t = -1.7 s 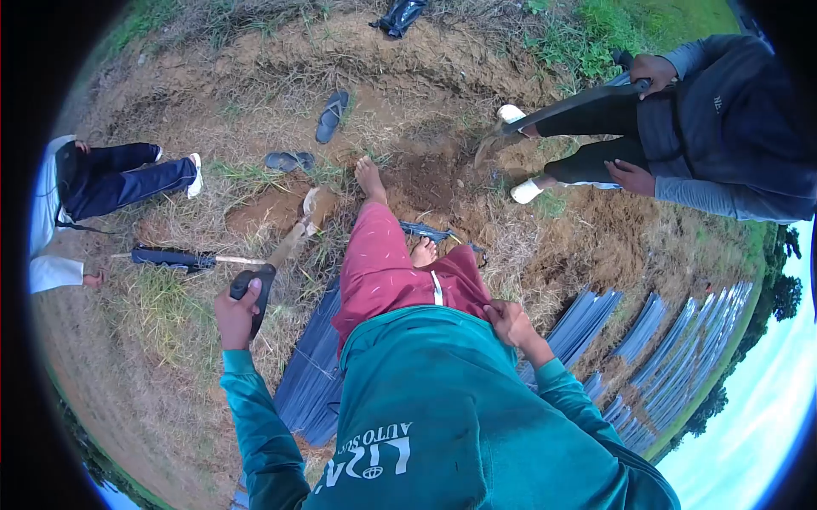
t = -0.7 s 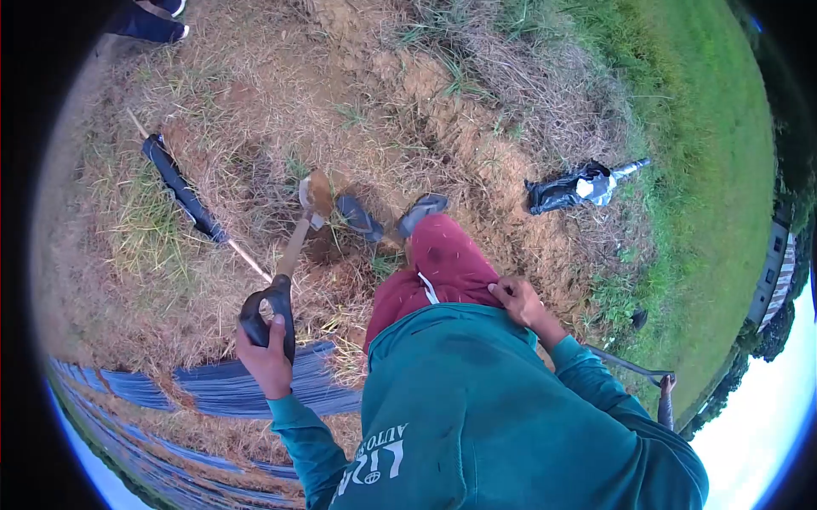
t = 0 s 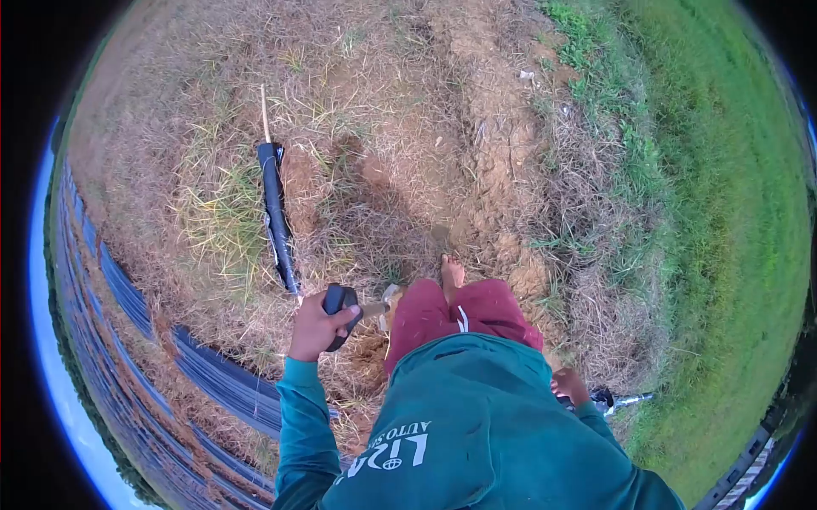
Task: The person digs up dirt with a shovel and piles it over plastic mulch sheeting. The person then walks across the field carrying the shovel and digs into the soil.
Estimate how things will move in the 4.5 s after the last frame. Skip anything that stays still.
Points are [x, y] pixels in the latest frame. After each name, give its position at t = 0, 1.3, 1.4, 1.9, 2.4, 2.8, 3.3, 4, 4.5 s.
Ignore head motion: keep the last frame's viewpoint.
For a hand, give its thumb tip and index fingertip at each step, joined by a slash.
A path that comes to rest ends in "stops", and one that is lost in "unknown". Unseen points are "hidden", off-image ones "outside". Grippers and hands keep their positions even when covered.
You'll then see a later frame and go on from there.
wooden shovel with black D-handle: [371, 310] outside outside outside outside outside outside outside outside
left hand: [347, 306]/[341, 308] outside outside outside outside outside outside outside outside
right hand: [556, 370]/[555, 373] outside outside outside outside unknown

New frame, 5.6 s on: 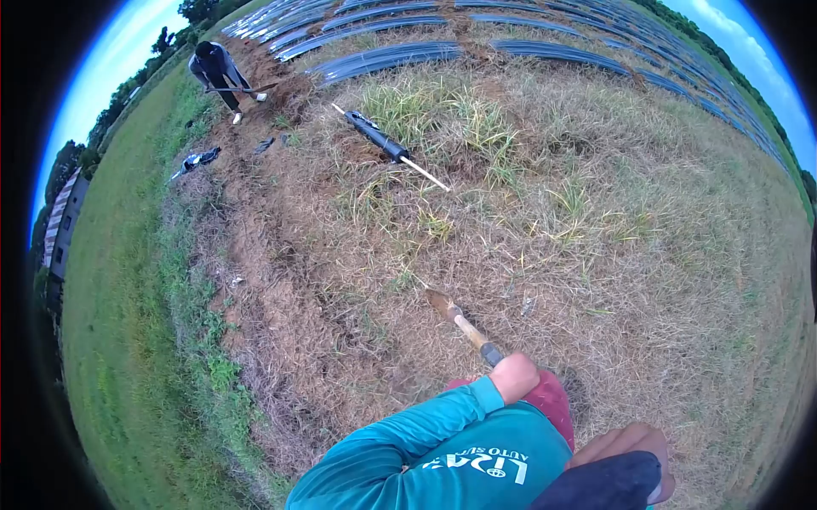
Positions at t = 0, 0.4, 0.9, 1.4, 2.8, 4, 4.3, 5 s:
wooden shovel with black D-handle: [471, 333] [463, 321] [451, 334] [448, 348] [518, 347] [477, 278] [457, 279] [475, 283]
left hand: [522, 385]/[519, 383] [509, 368]/[504, 366] [480, 387]/[475, 384] [431, 417]/[432, 412] [495, 334]/[479, 328] [454, 258]/[439, 257] [426, 238]/[409, 236] [455, 222]/[424, 232]
right hand: [623, 486]/[590, 478] [620, 449]/[582, 449] [566, 464]/[536, 455] [589, 398]/[578, 402] [627, 414]/[624, 417] [614, 364]/[610, 368] [621, 369]/[617, 372] [638, 357]/[635, 360]

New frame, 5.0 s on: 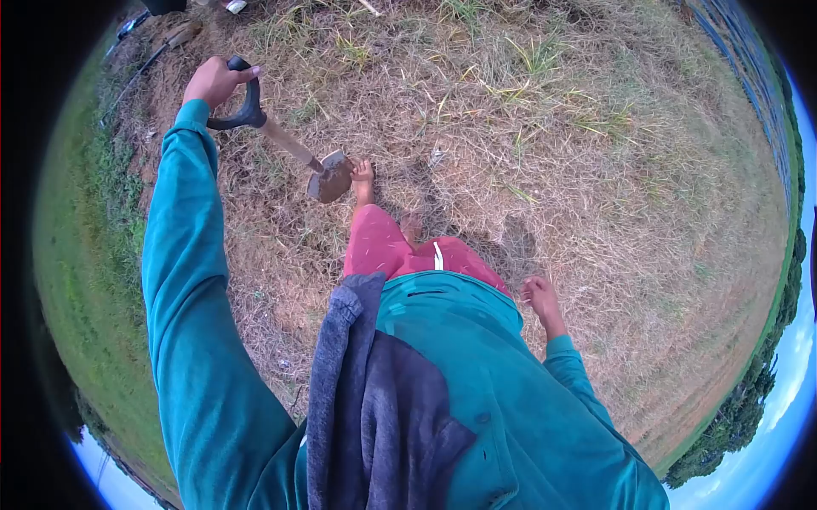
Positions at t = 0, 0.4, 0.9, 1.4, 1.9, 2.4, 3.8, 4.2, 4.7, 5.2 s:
wooden shovel with black D-handle: [288, 142] [288, 144] [288, 143] [334, 191] [294, 195] [288, 170] [284, 219] [318, 290] [315, 292] [308, 295]
left hand: [260, 67]/[230, 83] [252, 70]/[228, 82] [252, 76]/[223, 94] [324, 228]/[300, 220] [221, 232]/[209, 248] [230, 155]/[216, 154] [136, 302]/[92, 266] [164, 477]/[132, 462] [278, 394]/[277, 403] [272, 377]/[275, 390]
right hand: [527, 282]/[522, 283] [546, 274]/[540, 274] [524, 269]/[520, 271] [524, 271]/[519, 273] [525, 247]/[520, 248] [528, 260]/[524, 261] [470, 216]/[465, 218] [317, 241]/[320, 240] [338, 320]/[336, 311] [383, 344]/[394, 343]

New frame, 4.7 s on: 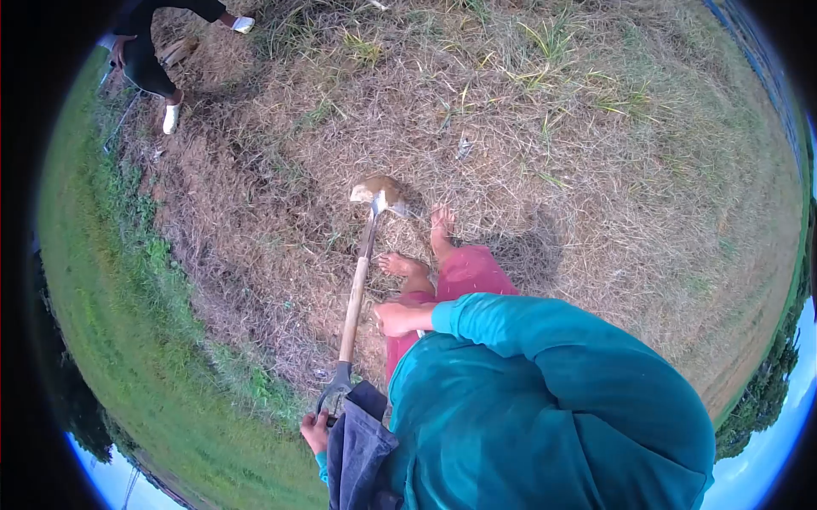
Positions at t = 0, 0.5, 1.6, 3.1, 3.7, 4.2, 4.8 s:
wooden shovel with black D-handle: [355, 300] [343, 301] [340, 297] [322, 291] [332, 297] [347, 305] [334, 308]
left hand: [323, 410]/[323, 419] [311, 389]/[314, 401] [305, 379]/[303, 384] [269, 366]/[276, 377] [282, 371]/[290, 382] [311, 404]/[323, 410] [286, 405]/[298, 407]
right hand: [385, 329]/[381, 318] [440, 351]/[452, 348] [399, 342]/[411, 339] [393, 325]/[407, 325] [393, 329]/[408, 329] [344, 294]/[350, 291] [329, 309]/[331, 308]

